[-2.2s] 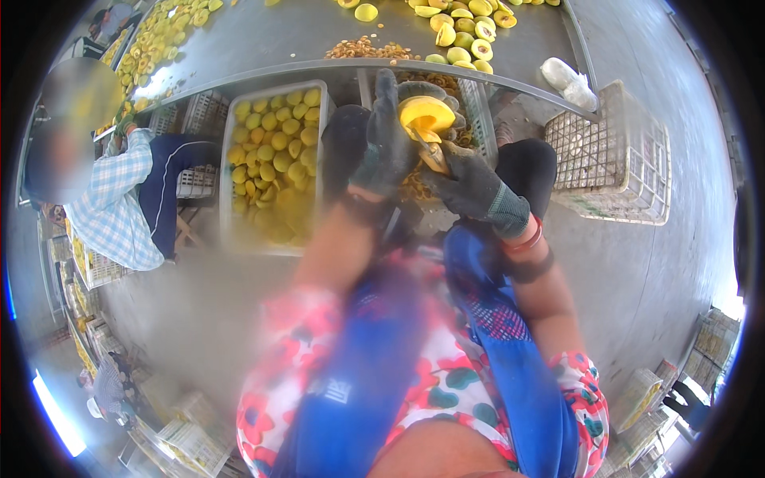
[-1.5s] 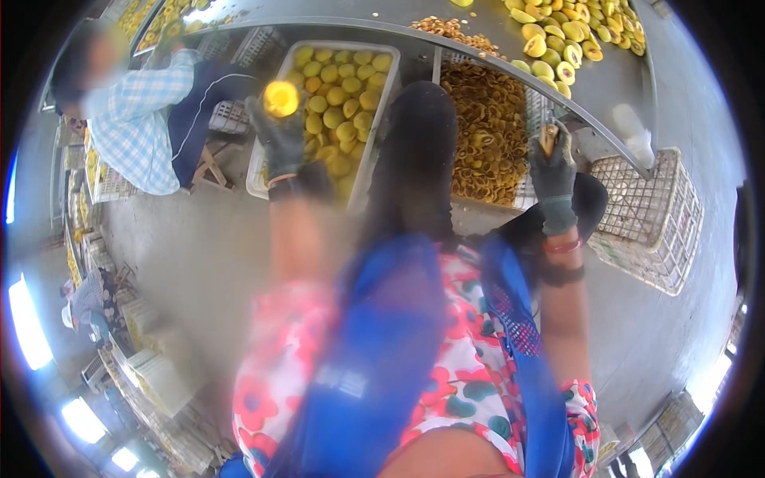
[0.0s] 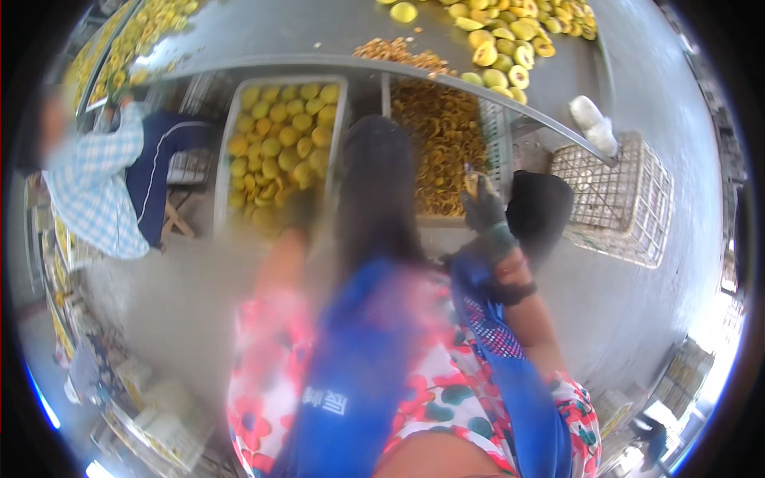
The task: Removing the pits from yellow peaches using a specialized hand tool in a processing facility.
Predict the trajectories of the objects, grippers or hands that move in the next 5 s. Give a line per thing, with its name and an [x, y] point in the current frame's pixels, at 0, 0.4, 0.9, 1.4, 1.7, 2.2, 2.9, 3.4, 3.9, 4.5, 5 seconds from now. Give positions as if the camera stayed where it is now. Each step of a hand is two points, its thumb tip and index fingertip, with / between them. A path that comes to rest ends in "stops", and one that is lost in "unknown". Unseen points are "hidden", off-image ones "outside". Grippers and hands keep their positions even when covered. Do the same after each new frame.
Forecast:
wooden-handled pitting knife: [471, 183] [486, 178] [515, 185] [530, 168] [530, 177] [520, 189] [518, 190] [509, 188] [511, 219] [513, 193] [468, 188]
yellow peach half: hidden [484, 36] [478, 36] [513, 83] [530, 142] [526, 159] [525, 161] [521, 157] [516, 193] [458, 132] [468, 155]
left hand: [318, 203]/[311, 194] [319, 109]/[315, 97] [473, 53]/[487, 46] [517, 91]/[509, 67] [535, 154]/[537, 124] [526, 166]/[524, 131] [526, 170]/[528, 132] [522, 167]/[528, 133] [517, 202]/[531, 173] [438, 115]/[453, 118] [453, 143]/[467, 133]
right hand: [468, 200]/[464, 185] [483, 197]/[479, 177] [503, 197]/[511, 177] [516, 178]/[527, 164] [514, 189]/[525, 175] [502, 201]/[510, 186] [500, 210]/[498, 184] [491, 205]/[484, 192] [507, 240]/[493, 232] [509, 208]/[499, 198] [461, 194]/[467, 175]

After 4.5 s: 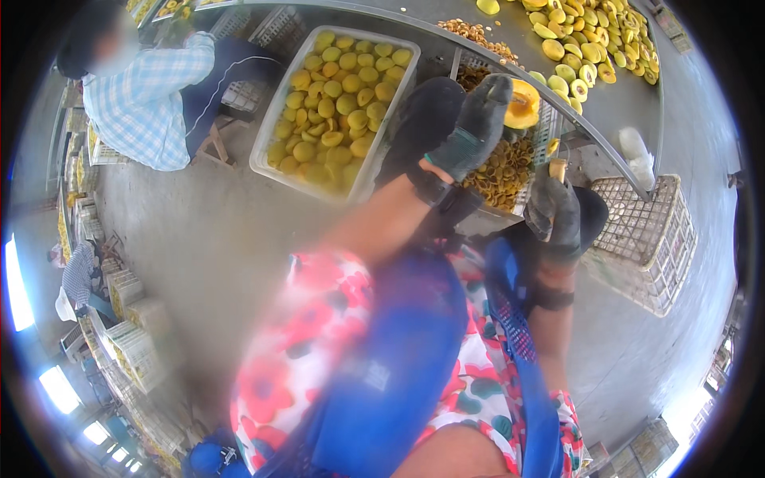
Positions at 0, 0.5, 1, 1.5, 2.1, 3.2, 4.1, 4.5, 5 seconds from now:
wooden-handled pitting knife: [557, 170] [516, 159] [532, 176] [518, 177] [500, 178] [544, 194] [563, 175] stops
yellow peach half: [519, 104] [524, 123] [382, 51] hidden hidden hidden hidden hidden hidden
yellow peach half: [557, 85] [557, 85] [557, 85] [557, 85] [557, 85] [545, 64] [567, 137] [576, 143] [574, 147]
left hand: [505, 82]/[517, 94] [514, 106]/[527, 107] [381, 43]/[388, 34] [367, 142]/[352, 127] [365, 146]/[357, 128] [559, 75]/[545, 66] [562, 128]/[567, 117] [570, 144]/[574, 122] [571, 146]/[578, 129]
right hand: [552, 182]/[544, 172] [509, 163]/[518, 148] [529, 186]/[540, 177] [509, 191]/[519, 173] [504, 197]/[502, 185] [529, 209]/[530, 195] [551, 183]/[546, 172] [547, 182]/[543, 168] [546, 185]/[537, 170]

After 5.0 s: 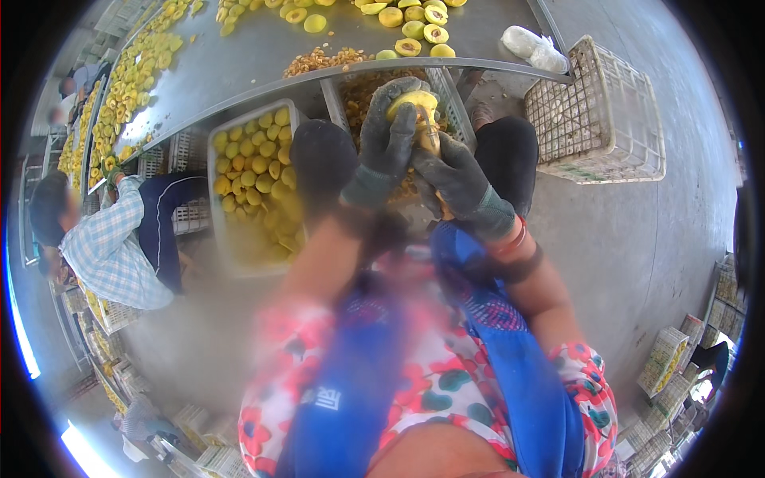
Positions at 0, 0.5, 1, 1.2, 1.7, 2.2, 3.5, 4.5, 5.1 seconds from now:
wooden-handled pitting knife: [429, 140] [419, 147] [408, 163] [430, 116] [433, 147] [419, 148] [437, 126] [449, 141] [416, 151]
yellow peach half: [414, 109] [408, 117] [382, 109] [294, 115] hidden hidden hidden hidden hidden
yellow peach half: [408, 48] [408, 48] [408, 48] [408, 48] [408, 48] [408, 48] [413, 101] [378, 93] hidden
left hand: [413, 109]/[416, 85] [404, 114]/[410, 93] [394, 116]/[367, 92] [302, 115]/[289, 95] [291, 187]/[286, 188] [259, 167]/[248, 166] [401, 85]/[422, 82] [342, 90]/[371, 87] [254, 199]/[245, 201]
right hand: [419, 161]/[404, 152] [411, 168]/[406, 174] [430, 163]/[402, 156] [433, 123]/[422, 130] [425, 151]/[426, 155] [415, 158]/[414, 160] [422, 143]/[431, 129] [441, 168]/[424, 161] [419, 180]/[412, 170]

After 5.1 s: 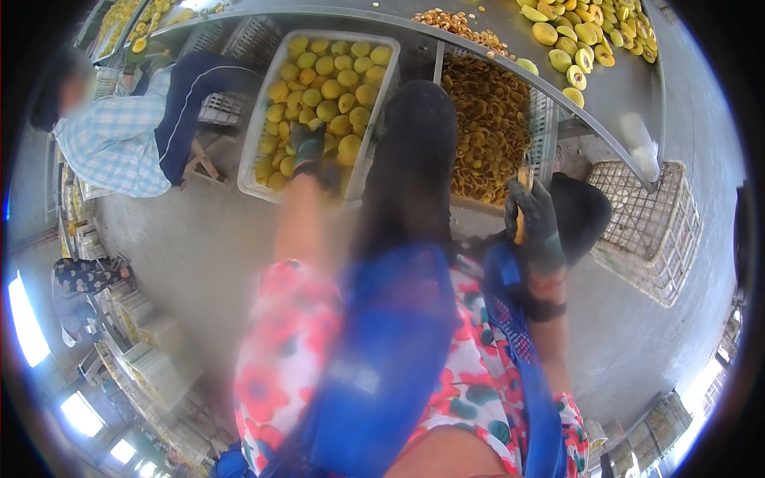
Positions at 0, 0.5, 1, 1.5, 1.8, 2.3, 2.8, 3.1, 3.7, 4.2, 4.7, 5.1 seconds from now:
wooden-handled pitting knife: [524, 179] [514, 176] [530, 179] [562, 197] [577, 194] [573, 191] [573, 202] [566, 201] [547, 204] [538, 221] [536, 196] [508, 186]
yellow peach half: [573, 98] [573, 98] [573, 98] [576, 98] [605, 97] [611, 188] [601, 190] [602, 192] [575, 192] [559, 210] [335, 82] hidden
left hand: [310, 120]/[298, 117] [336, 124]/[327, 117] [518, 52]/[510, 40] [579, 108]/[564, 84] [585, 86]/[583, 89] [590, 176]/[604, 151] [577, 182]/[594, 159] [578, 178]/[597, 163] [581, 169]/[583, 168] [586, 184]/[580, 199] [339, 76]/[334, 63] [304, 141]/[287, 138]
right hand: [512, 206]/[509, 192] [502, 202]/[502, 181] [520, 191]/[513, 189] [551, 200]/[546, 201] [567, 195]/[564, 189] [558, 202]/[554, 182] [559, 211]/[550, 193] [547, 213]/[539, 199] [533, 216]/[526, 213] [525, 242]/[526, 233] [523, 223]/[524, 199] [503, 212]/[499, 196]

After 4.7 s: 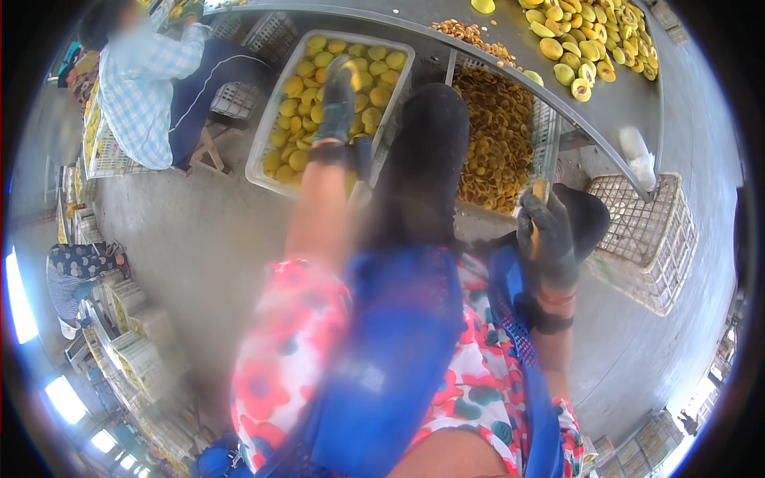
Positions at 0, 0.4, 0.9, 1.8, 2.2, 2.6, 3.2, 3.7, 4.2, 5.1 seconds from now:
wooden-handled pitting knife: [539, 194] [512, 184] [521, 175] [544, 190] [573, 159] [577, 176] [570, 186] [570, 180] [576, 186] [560, 193]
yellow peach half: [550, 48] [550, 48] [550, 48] [546, 60] [578, 104] [591, 151] [582, 155] [585, 154] [585, 161] [571, 164]
left hand: [352, 72]/[348, 60] [307, 140]/[290, 136] [320, 95]/[315, 87] [547, 70]/[550, 48] [580, 73]/[585, 84] [590, 155]/[594, 121] [582, 165]/[587, 134] [582, 160]/[584, 123] [581, 177]/[588, 136] [573, 167]/[580, 141]
right hand: [526, 219]/[528, 195] [507, 208]/[504, 193] [512, 185]/[509, 188] [543, 195]/[532, 184] [558, 167]/[560, 162] [557, 184]/[565, 173] [555, 196]/[552, 175] [554, 183]/[563, 169] [560, 197]/[560, 172] [546, 199]/[540, 196]

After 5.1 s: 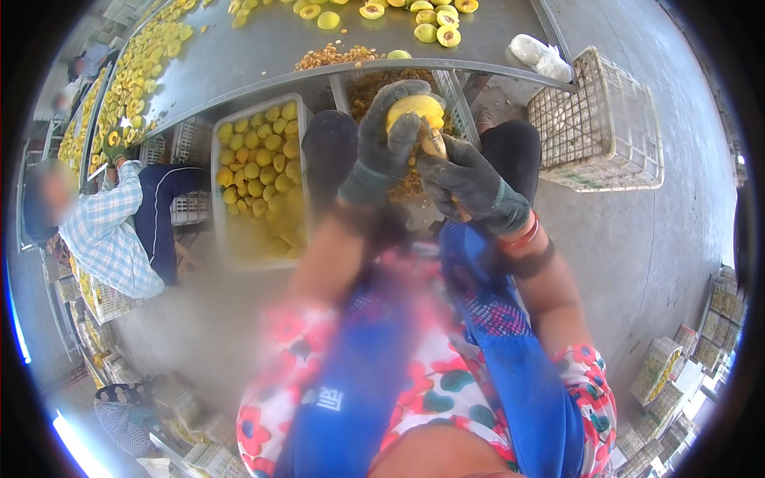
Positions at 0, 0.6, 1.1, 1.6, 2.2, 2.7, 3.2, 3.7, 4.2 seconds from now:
wooden-handled pitting knife: [433, 145] [424, 150] [430, 168] [418, 163] [437, 148] [431, 156] [427, 141] [438, 140] [399, 86]
yellow peach half: [415, 115] [418, 119] [430, 140] [416, 132] hidden hidden hidden hidden hidden
yellow peach half: [329, 20] [329, 20] [329, 20] [329, 20] [329, 20] [329, 20] [329, 20] [340, 20] [354, 51]
left hand: [416, 116]/[416, 89] [385, 91]/[423, 95] [411, 103]/[439, 121] [392, 99]/[421, 114] [241, 190]/[240, 193] [256, 198]/[244, 196] [308, 39]/[300, 24] [347, 25]/[341, 16] [329, 35]/[357, 33]
right hand: [419, 159]/[416, 160] [414, 169]/[407, 161] [434, 196]/[417, 188] [427, 198]/[412, 189] [441, 162]/[436, 148] [426, 177]/[423, 173] [429, 165]/[418, 145] [432, 150]/[433, 147] [387, 107]/[397, 95]

